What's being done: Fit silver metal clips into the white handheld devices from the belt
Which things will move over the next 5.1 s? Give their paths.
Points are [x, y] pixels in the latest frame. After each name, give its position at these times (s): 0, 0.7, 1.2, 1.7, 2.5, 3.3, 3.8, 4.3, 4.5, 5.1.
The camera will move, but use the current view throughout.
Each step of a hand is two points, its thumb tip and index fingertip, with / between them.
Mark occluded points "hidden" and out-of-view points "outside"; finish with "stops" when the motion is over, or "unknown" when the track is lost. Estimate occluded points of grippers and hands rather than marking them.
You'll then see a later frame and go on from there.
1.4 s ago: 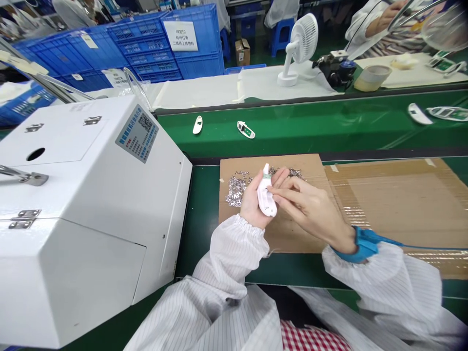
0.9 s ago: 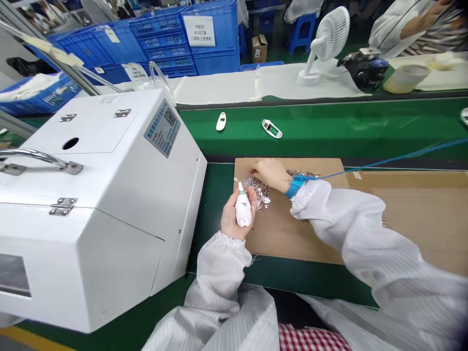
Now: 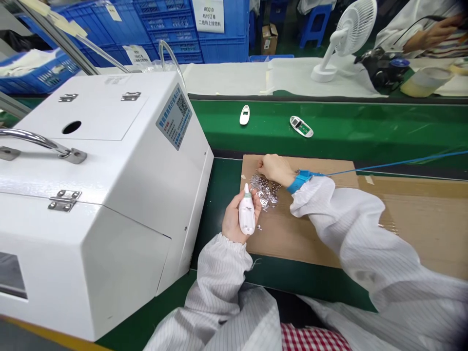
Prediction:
white handheld device: [246, 212] [278, 217] [287, 223] [301, 228] [301, 228] [304, 229] [297, 168] [290, 110] stops
white handheld device: hidden [214, 133] [214, 133] [214, 133] [214, 133] [214, 133] [214, 133] [294, 130] [297, 132] [372, 184]
cream-handled screwdriver: hidden hidden hidden hidden [321, 218] [337, 217] [409, 246] [393, 232] [389, 229] [369, 213]
left hand: [245, 192]/[250, 186] [270, 187]/[276, 186] [273, 189]/[282, 189] [286, 201]/[293, 201] [290, 208]/[293, 204] [290, 208]/[297, 206] unknown
right hand: [261, 170]/[260, 171] [274, 202]/[271, 207] [276, 206]/[271, 210] unknown

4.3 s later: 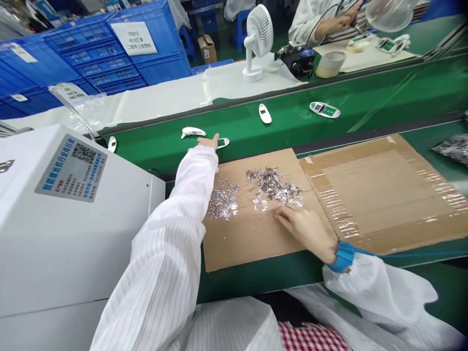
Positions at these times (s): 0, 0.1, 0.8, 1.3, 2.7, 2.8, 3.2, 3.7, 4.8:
white handheld device: [221, 142] [225, 143] [240, 205] [238, 226] [186, 239] [195, 240] [220, 245] [230, 239] [247, 237]
cream-handled screwdriver: [318, 213] [315, 211] [296, 202] [288, 205] hidden hidden [264, 219] [275, 223] [253, 230]
left hand: [217, 137]/[204, 139] [222, 140]/[207, 136] [242, 167]/[246, 157] [246, 180]/[250, 171] [201, 206]/[206, 201] [209, 204]/[216, 200] [229, 202]/[234, 193] [237, 204]/[245, 204] [248, 215]/[249, 212]
right hand: [278, 215]/[279, 218] [281, 217]/[279, 219] [266, 197]/[264, 194] [259, 206]/[258, 204] [235, 228]/[233, 230] [234, 215]/[231, 215] [236, 217]/[234, 213] [242, 198]/[248, 199] [274, 188]/[267, 217]

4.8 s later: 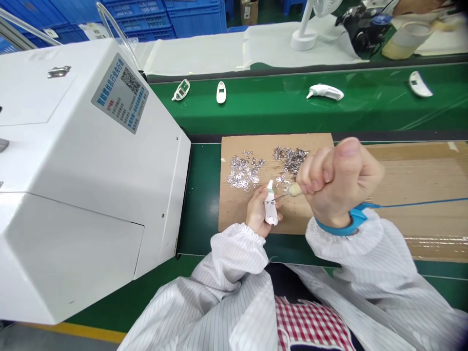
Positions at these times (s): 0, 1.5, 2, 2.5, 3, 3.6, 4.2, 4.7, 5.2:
white handheld device: [271, 205] [305, 52] [359, 84] stops
white handheld device: [181, 90] [181, 90] [218, 50] [258, 7] [285, 163] [278, 173] [263, 174] [206, 187] [232, 192]
cream-handled screwdriver: [295, 189] hidden hidden [328, 192] [312, 178] [312, 185] hidden hidden hidden
left hand: [267, 190]/[268, 188] [261, 88]/[255, 84] unknown
right hand: [345, 141]/[312, 181] [286, 194]/[279, 199] unknown

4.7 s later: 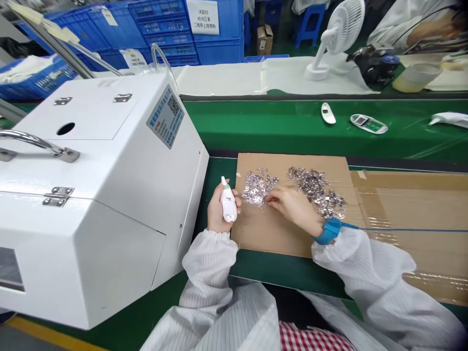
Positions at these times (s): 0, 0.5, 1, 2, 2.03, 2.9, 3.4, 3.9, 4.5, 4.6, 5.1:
white handheld device: [228, 201] [253, 208] [279, 216] [286, 220] [286, 220] [287, 220] [281, 188] [323, 100] stops
white handheld device: hidden hidden [257, 134] [257, 134] [257, 134] [257, 134] [257, 134] [257, 134] [280, 124] [288, 127] [313, 192]
cream-handled screwdriver: hidden hidden hidden [309, 207] [307, 207] [311, 210] [363, 216] [359, 220] [356, 224] [361, 225] [333, 202]
left hand: [222, 185]/[229, 180] [250, 186]/[255, 186] [276, 192]/[278, 189] [279, 201]/[281, 205] [279, 201]/[281, 205] [281, 201]/[280, 204] [269, 174]/[275, 173] [251, 113]/[248, 109] [274, 130]/[271, 120] [282, 128]/[279, 120] [286, 164]/[294, 163]
right hand: [271, 201]/[268, 204] [287, 191]/[286, 195] [281, 208]/[277, 211] [365, 166]/[348, 211] [363, 167]/[346, 211] [351, 172]/[339, 212] [312, 196]/[309, 198] [301, 207]/[297, 210] [323, 198]/[322, 196] [327, 194]/[323, 191] [301, 195]/[297, 194]

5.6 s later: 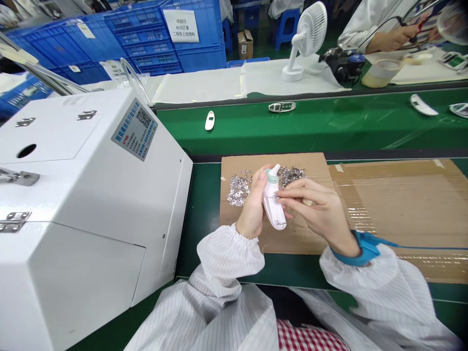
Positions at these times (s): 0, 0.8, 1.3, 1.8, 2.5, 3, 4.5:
white handheld device: [273, 200] [230, 214] [211, 218] [232, 217] [254, 223] [261, 224] [260, 224]
cream-handled screwdriver: hidden hidden hidden [299, 207] hidden hidden [273, 210]
left hand: [266, 169]/[274, 165] [229, 197]/[236, 195] [217, 203]/[223, 201] [239, 197]/[245, 199] [256, 198]/[261, 196] [259, 206]/[264, 202] [261, 204]/[264, 203]
right hand: [280, 198]/[275, 197] [264, 194]/[261, 198] [245, 188]/[243, 191] [263, 186]/[267, 190] [261, 214]/[257, 218] unknown

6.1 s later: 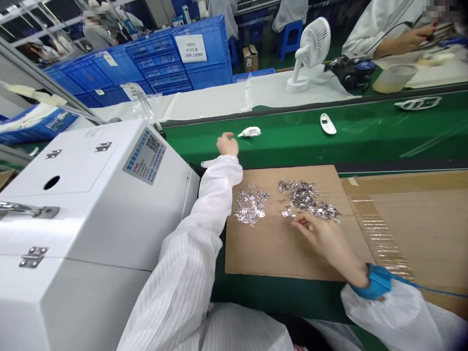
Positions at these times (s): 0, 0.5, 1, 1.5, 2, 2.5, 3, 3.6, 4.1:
white handheld device: [208, 164] [230, 147] [276, 211] [284, 223] [257, 222] [217, 222] [240, 235] [252, 245] [274, 249]
cream-handled screwdriver: hidden [326, 232] [315, 214] hidden hidden hidden [292, 219] [292, 228] [291, 242]
right hand: [294, 222]/[294, 225] [295, 215]/[291, 214] [288, 207]/[284, 205] [295, 216]/[287, 211] [281, 213]/[273, 202] [261, 217]/[261, 219] [270, 215]/[266, 216] [262, 227]/[258, 230] [352, 197]/[342, 238]

